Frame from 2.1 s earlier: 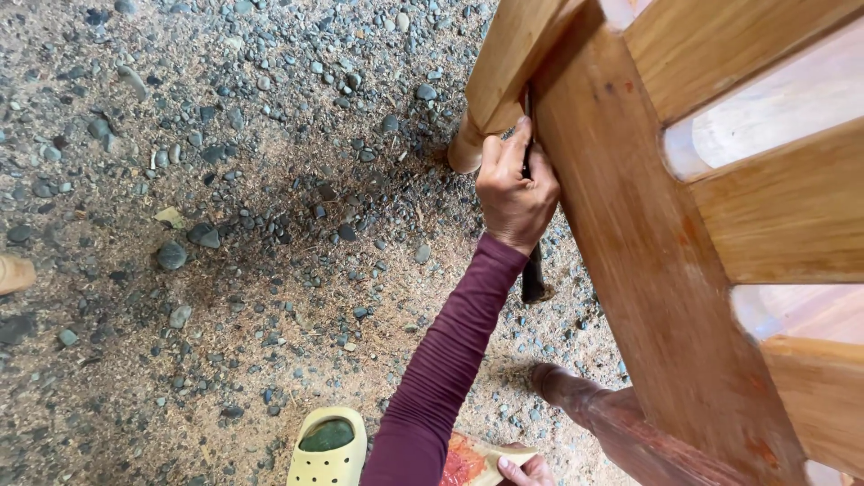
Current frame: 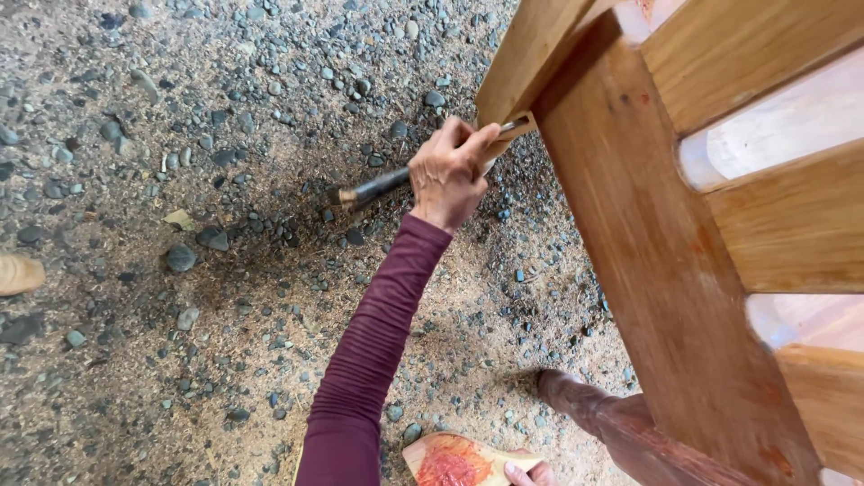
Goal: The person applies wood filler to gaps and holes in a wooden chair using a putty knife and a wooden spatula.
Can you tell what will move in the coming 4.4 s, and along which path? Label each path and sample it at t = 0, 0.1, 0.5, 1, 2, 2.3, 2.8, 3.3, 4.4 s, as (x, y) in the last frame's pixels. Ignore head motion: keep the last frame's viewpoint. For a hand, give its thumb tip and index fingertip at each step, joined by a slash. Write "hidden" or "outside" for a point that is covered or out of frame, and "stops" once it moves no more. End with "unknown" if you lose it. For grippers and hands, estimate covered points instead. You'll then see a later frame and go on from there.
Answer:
black-handled putty knife: (432, 163) (426, 164) (429, 179) (500, 242) (483, 192) (524, 233) (450, 364) (514, 362) (382, 294)
wooden spatula with red filler: hidden (466, 462) (464, 466) (464, 465) (457, 452) (457, 445) (480, 435) (507, 464) (519, 449)
left hand: (490, 146)/(493, 127) (487, 146)/(491, 122) (472, 163)/(486, 138) (522, 183)/(522, 155) (495, 189)/(503, 163) (532, 236)/(545, 224) (489, 375)/(526, 354) (545, 392)/(594, 390) (392, 293)/(406, 266)

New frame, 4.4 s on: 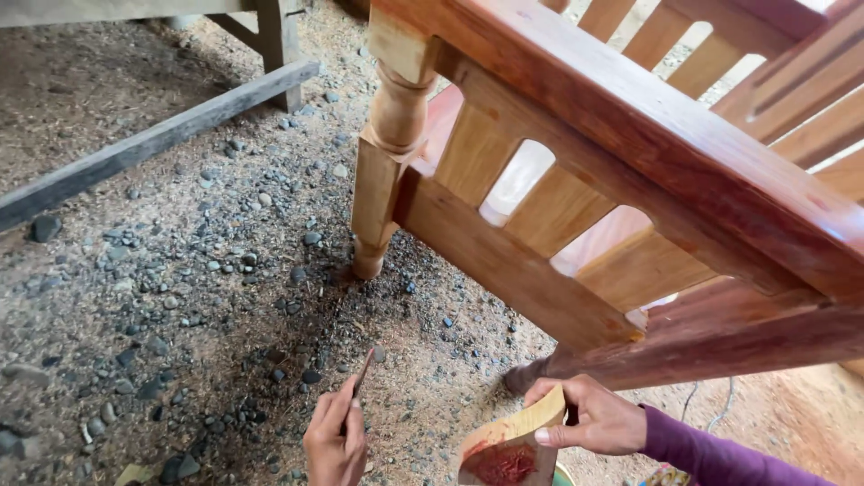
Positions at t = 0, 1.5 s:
black-handled putty knife: (348, 409) (355, 433)
wooden spatula with red filler: (512, 450) (588, 386)
left hand: (356, 403)/(354, 374) (362, 421)/(354, 396)
right hand: (538, 440)/(533, 414) (649, 361)/(635, 337)

